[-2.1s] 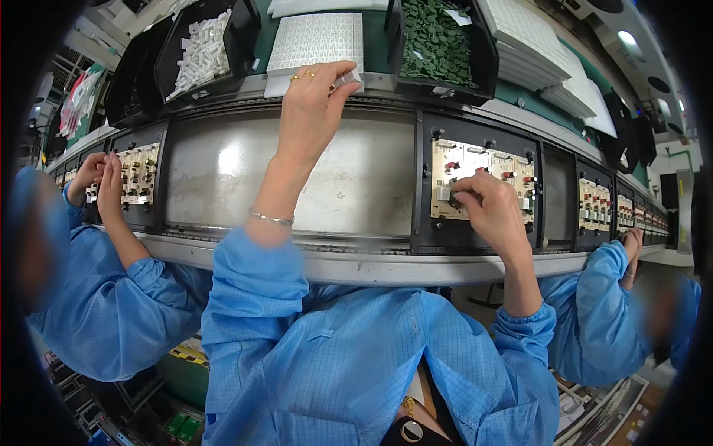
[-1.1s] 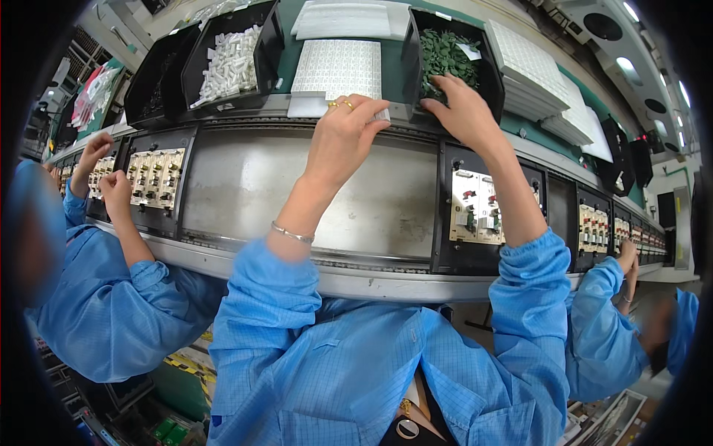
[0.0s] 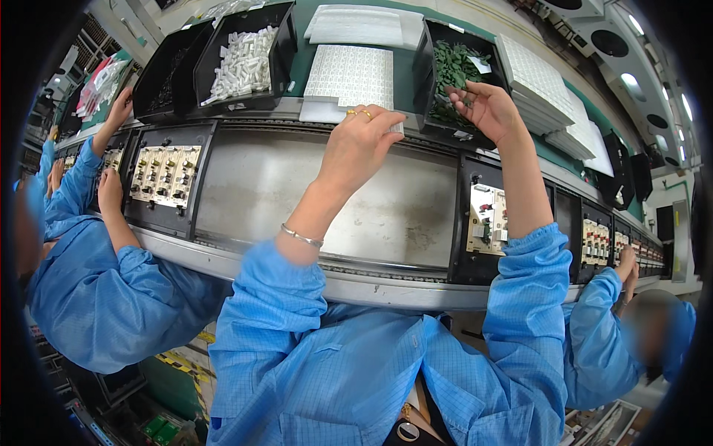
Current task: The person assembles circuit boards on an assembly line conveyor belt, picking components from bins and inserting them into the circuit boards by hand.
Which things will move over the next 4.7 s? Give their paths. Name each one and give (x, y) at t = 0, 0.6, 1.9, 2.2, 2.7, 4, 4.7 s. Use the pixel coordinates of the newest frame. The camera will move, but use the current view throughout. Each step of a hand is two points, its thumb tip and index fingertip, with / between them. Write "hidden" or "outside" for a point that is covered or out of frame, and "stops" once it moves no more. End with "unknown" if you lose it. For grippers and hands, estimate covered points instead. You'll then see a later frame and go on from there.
small white box component: (397, 128) (392, 129) (209, 213) (210, 221) (228, 246) (164, 197) hidden
bunch of green disc components: (462, 98) (465, 96) (387, 192) (370, 200) (288, 197) (207, 196) (207, 157)
left hand: (396, 135)/(400, 119) (392, 136)/(395, 120) (215, 217)/(207, 201) (212, 225)/(205, 212) (230, 257)/(225, 235) (165, 206)/(165, 185) (186, 197)/(187, 180)
right hand: (466, 81)/(459, 86) (462, 77)/(451, 76) (386, 171)/(372, 171) (368, 184)/(354, 184) (288, 191)/(286, 192) (213, 190)/(209, 181) (203, 165)/(205, 154)

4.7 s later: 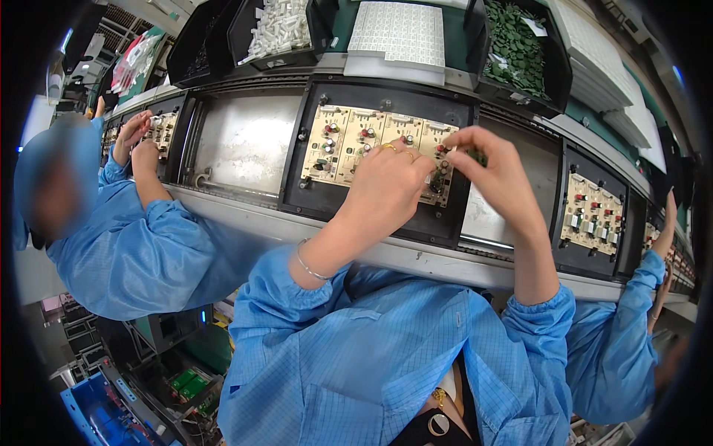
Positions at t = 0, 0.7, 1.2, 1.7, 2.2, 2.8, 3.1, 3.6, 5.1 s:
small white box component: hidden hidden hidden hidden (375, 156) (380, 161) (384, 158) hidden (390, 155)
bunch of green disc components: (455, 152) (450, 144) (443, 134) (436, 133) (411, 161) (410, 166) hidden hidden (401, 123)
left hand: (419, 183)/(429, 168) (424, 184)/(428, 171) (418, 183)/(420, 172) (418, 177)/(418, 177) (373, 160)/(380, 150) (374, 164)/(390, 143) (376, 163)/(396, 131) (378, 162)/(400, 136) (326, 69)/(329, 49)
right hand: (452, 158)/(448, 147) (448, 137)/(438, 115) (445, 133)/(439, 125) (438, 132)/(433, 124) (423, 165)/(419, 156) (418, 167)/(415, 161) (423, 173)/(416, 165) (427, 168)/(420, 160) (402, 122)/(398, 102)

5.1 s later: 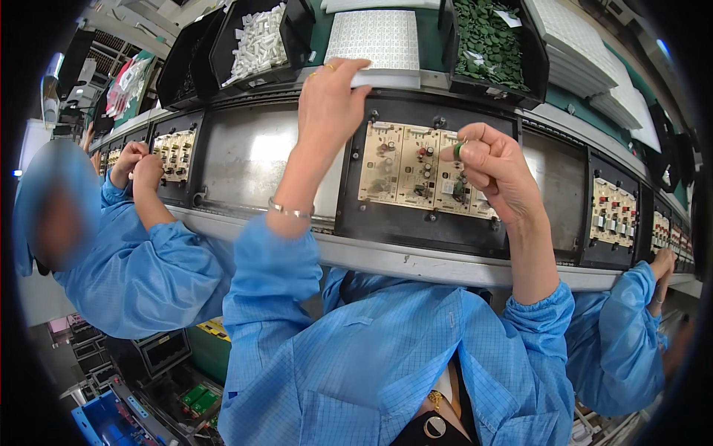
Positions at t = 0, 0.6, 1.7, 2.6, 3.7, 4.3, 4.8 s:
bunch of green disc components: (458, 151) (432, 171) (423, 174) (451, 133) (432, 115) (404, 138) (421, 144)
left hand: (367, 93)/(371, 71) (365, 74)/(363, 60) (401, 187)/(408, 173) (405, 181)/(414, 174) (408, 181)/(415, 172) (376, 167)/(388, 159) (378, 171)/(391, 158)
right hand: (463, 149)/(451, 128) (441, 175)/(435, 158) (435, 176)/(431, 170) (445, 130)/(434, 106) (430, 115)/(421, 104) (404, 142)/(403, 130) (429, 149)/(424, 138)

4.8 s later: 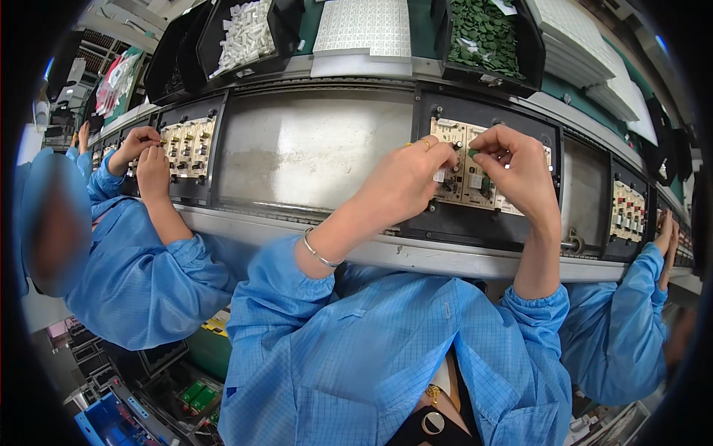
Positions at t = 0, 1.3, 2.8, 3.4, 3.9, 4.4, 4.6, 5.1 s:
small white box component: hidden hidden (373, 94) (345, 101) (250, 182) (318, 200) (383, 223) (378, 229)
bunch of green disc components: hidden hidden (471, 26) (443, 63) (363, 158) (361, 175) (372, 170) (358, 165)
left hand: (431, 179)/(447, 166) (366, 60)/(365, 48) (372, 102)/(374, 84) (343, 110)/(344, 91) (253, 186)/(247, 172) (319, 210)/(317, 190) (378, 234)/(383, 213) (373, 238)/(382, 224)
right hand: (481, 158)/(476, 147) (459, 142)/(456, 132) (468, 14)/(453, 15) (455, 55)/(425, 54) (365, 152)/(353, 156) (361, 180)/(356, 167) (372, 178)/(367, 165) (364, 157)/(358, 149)

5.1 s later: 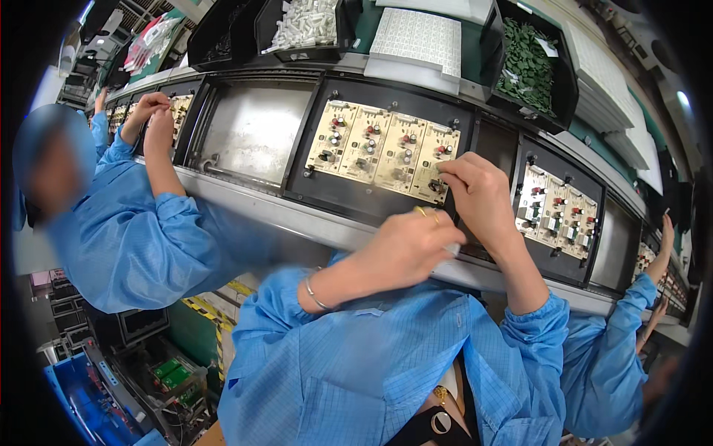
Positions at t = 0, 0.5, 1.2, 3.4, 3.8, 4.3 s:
small white box component: (452, 248) (401, 176) hidden hidden hidden hidden
small white box component: hidden hidden hidden (388, 70) (330, 129) (341, 148)
bunch of green disc components: (440, 182) (433, 182) (470, 154) (408, 159) (405, 170) (406, 171)
left hand: (445, 256)/(458, 242) (398, 189)/(408, 168) (414, 181)/(425, 168) (392, 80)/(387, 67) (341, 138)/(337, 128) (345, 156)/(355, 142)
right hand: (447, 175)/(444, 165) (438, 174)/(437, 166) (473, 138)/(467, 124) (417, 167)/(413, 155) (412, 167)/(410, 159) (412, 167)/(412, 161)

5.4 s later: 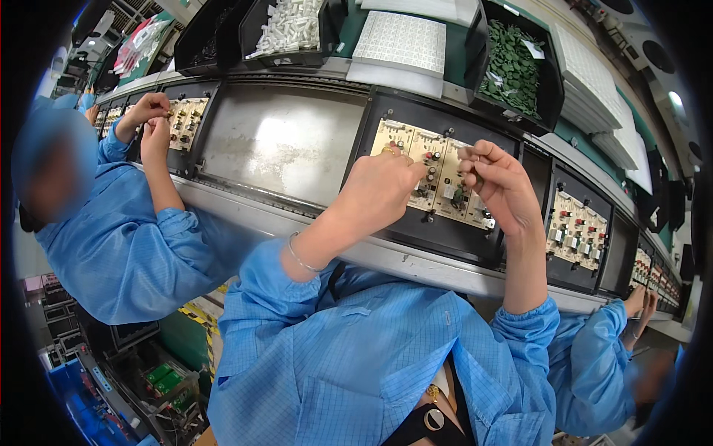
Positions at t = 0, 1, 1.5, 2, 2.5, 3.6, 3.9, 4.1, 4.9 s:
bunch of green disc components: (472, 169) (444, 173) (431, 186) (429, 191) (417, 142) (394, 181) (393, 179) (392, 179) hidden
left hand: (406, 183)/(414, 178) (371, 171)/(387, 164) (399, 119)/(409, 116) (394, 120)/(400, 120) (388, 115)/(392, 115) (363, 107)/(365, 103) (330, 75)/(332, 60) (323, 66)/(325, 50) (346, 81)/(344, 63)
right hand: (475, 165)/(470, 151) (447, 172)/(440, 158) (439, 189)/(436, 178) (435, 185)/(433, 176) (423, 173)/(419, 149) (403, 178)/(400, 172) (403, 176)/(400, 170) (401, 170)/(399, 164) (401, 145)/(399, 130)

